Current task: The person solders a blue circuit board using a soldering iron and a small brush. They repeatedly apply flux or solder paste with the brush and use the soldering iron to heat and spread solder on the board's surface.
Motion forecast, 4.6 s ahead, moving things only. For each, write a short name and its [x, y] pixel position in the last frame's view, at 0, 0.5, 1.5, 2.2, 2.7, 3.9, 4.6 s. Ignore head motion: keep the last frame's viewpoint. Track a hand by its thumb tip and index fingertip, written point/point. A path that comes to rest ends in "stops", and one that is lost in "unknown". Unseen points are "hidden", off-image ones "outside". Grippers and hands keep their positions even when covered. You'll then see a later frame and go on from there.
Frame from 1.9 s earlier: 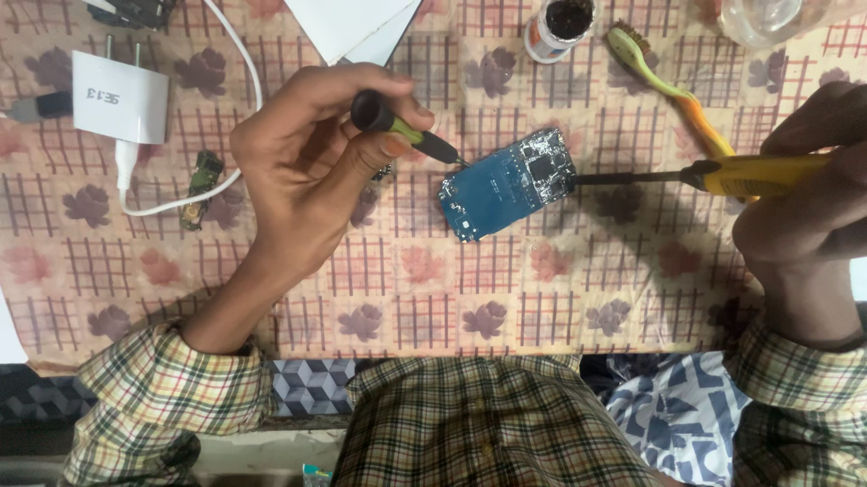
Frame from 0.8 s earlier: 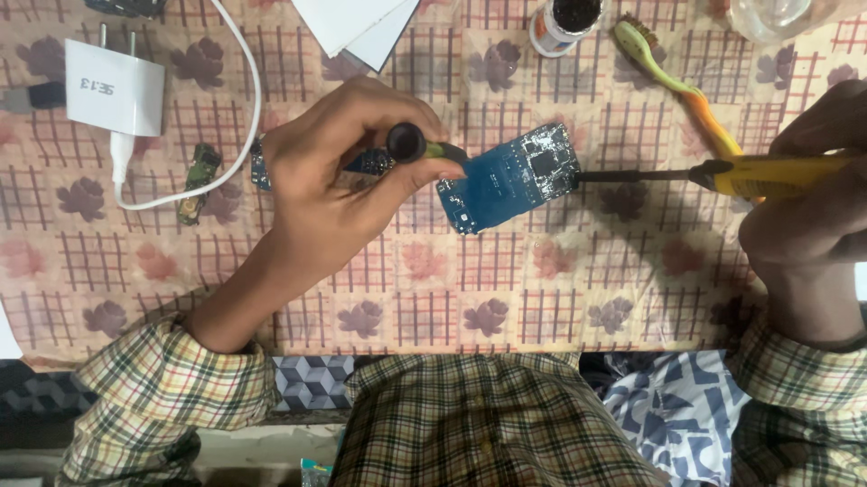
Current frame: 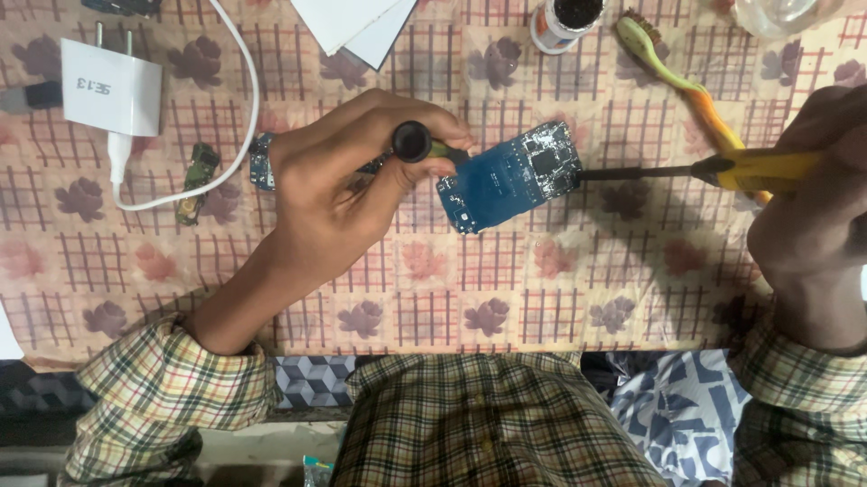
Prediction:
yellow soldering iron: [772, 169] [832, 130] [743, 106] [754, 208] [766, 214] [813, 230] [811, 241]
small black and green screwdriver: [433, 147] [440, 146] [437, 150] [424, 141] [456, 174] [446, 171] [431, 148]
left hand: [428, 137]/[448, 131] [438, 144]/[453, 132] [444, 155]/[451, 136] [456, 150]/[451, 128] [469, 169]/[462, 159] [470, 180]/[459, 176] [448, 157]/[462, 118]
right hand: [861, 132]/[799, 139] [845, 135]/[802, 121] [756, 142]/[766, 69] [767, 205]/[766, 164] [762, 204]/[758, 179] [848, 220]/[853, 192] [859, 233]/[832, 217]

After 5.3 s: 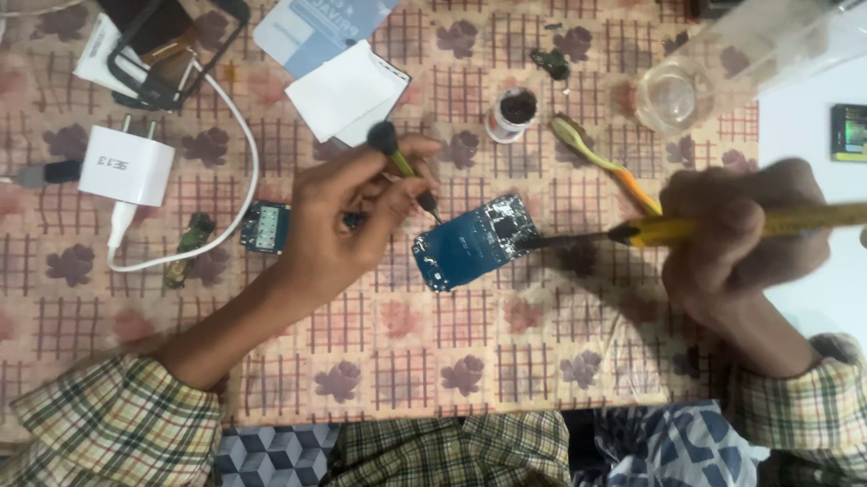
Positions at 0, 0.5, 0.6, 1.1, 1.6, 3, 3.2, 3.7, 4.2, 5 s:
yellow soldering iron: [704, 227] [683, 223] [683, 227] [683, 232] [673, 237] [677, 214] [676, 222] stops
small black and green screwdriver: [404, 166] [394, 171] [397, 172] [406, 185] [417, 195] [422, 194] [426, 202] [432, 212] stops
left hand: [412, 185]/[427, 156] [404, 187]/[414, 135] [404, 186]/[401, 132] [404, 204]/[392, 151] [420, 219]/[416, 164] [423, 219]/[418, 166] [426, 222]/[424, 173] [435, 231]/[433, 192] [436, 231]/[432, 190] [435, 235]/[433, 197]
right hand: [741, 212]/[707, 212] [713, 205]/[714, 193] [708, 201]/[728, 192] [712, 231]/[732, 213] [701, 227]/[726, 211] [717, 191]/[697, 180] [714, 200]/[708, 193] [716, 208]/[696, 194] [708, 212]/[690, 204] [708, 213]/[709, 209]

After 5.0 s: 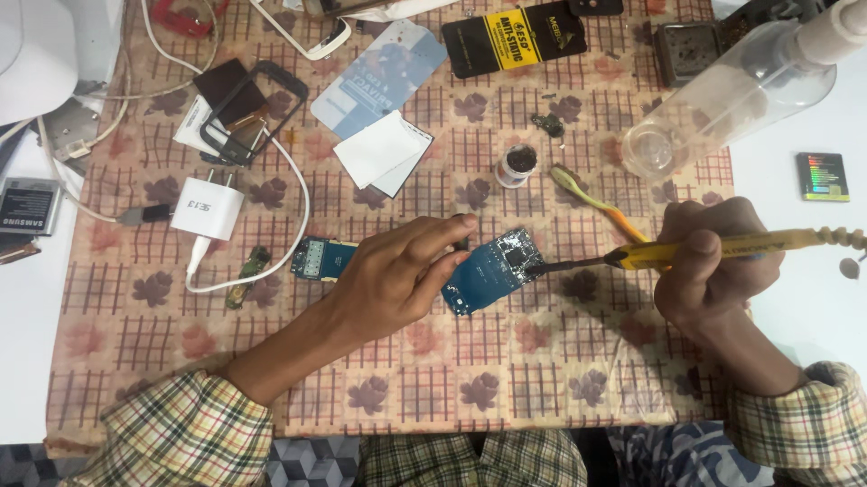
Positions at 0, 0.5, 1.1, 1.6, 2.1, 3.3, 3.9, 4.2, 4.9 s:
small black and green screwdriver: [461, 243] [459, 243] [457, 242] [457, 247] [445, 239] [443, 248] [438, 251] [439, 250] [442, 259]
left hand: [461, 263]/[461, 225] [460, 262]/[460, 222] [460, 261]/[461, 219] [464, 264]/[459, 227] [454, 258]/[446, 209] [460, 263]/[442, 221] [457, 265]/[436, 229] [457, 264]/[436, 227] [462, 266]/[447, 232]
right hand: [699, 237]/[703, 238] [697, 242]/[700, 241] [696, 239]/[697, 240] [696, 241]/[695, 238] [694, 242]/[693, 238] [699, 248]/[710, 236] [693, 247]/[702, 232] [696, 252]/[709, 236] [695, 222]/[680, 227]

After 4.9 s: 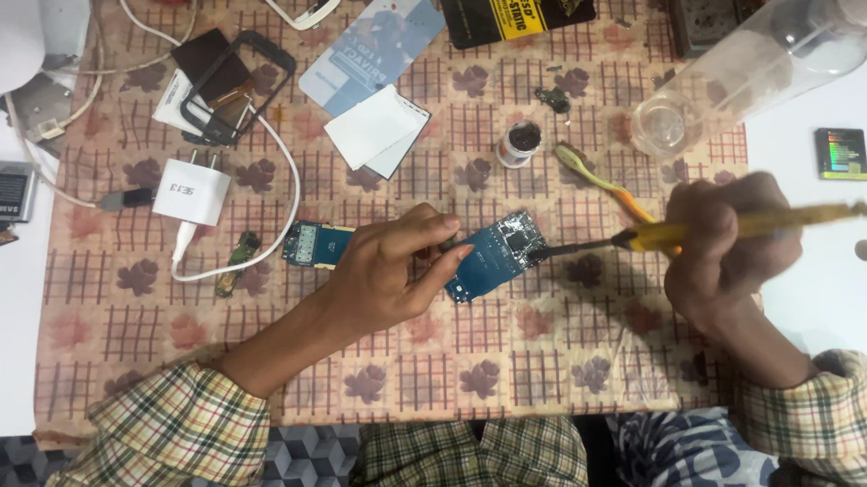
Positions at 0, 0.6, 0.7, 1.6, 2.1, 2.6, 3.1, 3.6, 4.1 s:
yellow soldering iron: [691, 231] [707, 171] [705, 170] [652, 204] [681, 208] [711, 259] [707, 257] [700, 256] [713, 254]
left hand: [467, 251]/[454, 218] [476, 263]/[476, 234] [474, 264]/[476, 233] [480, 268]/[488, 249] [480, 268]/[488, 249] [475, 264]/[484, 233] stops
right hand: [722, 208]/[701, 211] [732, 184]/[727, 158] [733, 185]/[720, 155] [646, 200]/[650, 180] [694, 216]/[704, 207] [750, 249]/[752, 236] [745, 243]/[756, 241] [739, 241]/[754, 239] [753, 237]/[742, 223]

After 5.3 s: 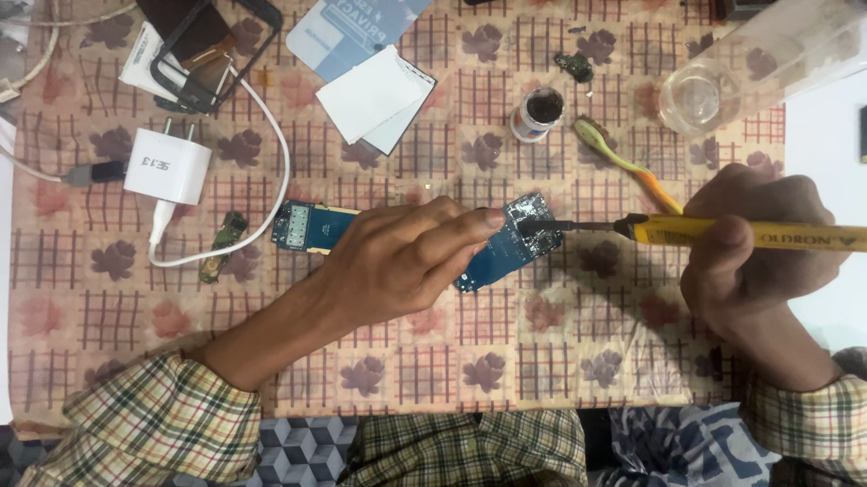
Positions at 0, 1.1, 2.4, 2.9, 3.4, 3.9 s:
yellow soldering iron: [704, 231] [708, 228] [713, 202] [715, 209] [710, 219] [712, 234]
right hand: [727, 217]/[739, 218] [744, 213]/[743, 203] [712, 173]/[707, 189] [675, 192]/[690, 197] [688, 203]/[672, 216] [737, 204]/[689, 222]

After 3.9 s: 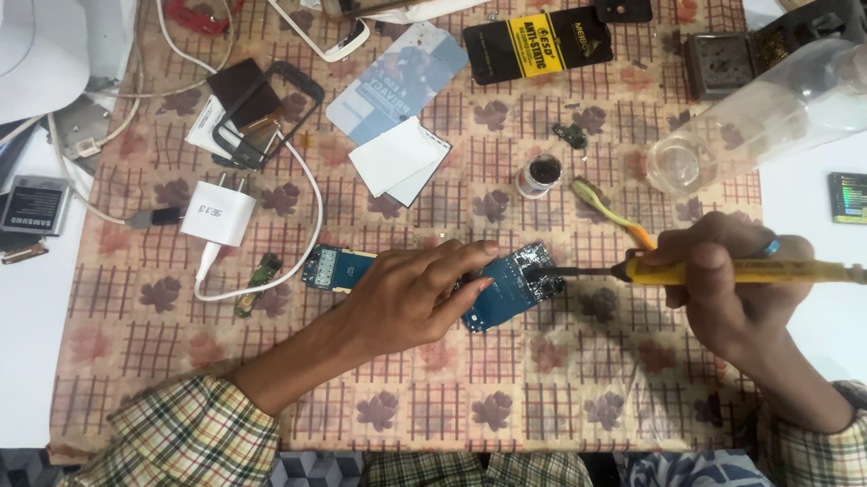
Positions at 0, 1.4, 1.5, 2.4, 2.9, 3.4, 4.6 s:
yellow soldering iron: [687, 272] [685, 275] [688, 275] [690, 282] [690, 293] [689, 290] [687, 298]
right hand: [702, 245]/[669, 263] [649, 271]/[669, 262] [647, 276]/[657, 269] [647, 280]/[643, 264] [647, 279]/[654, 271] [644, 272]/[646, 254] [639, 276]/[637, 257]

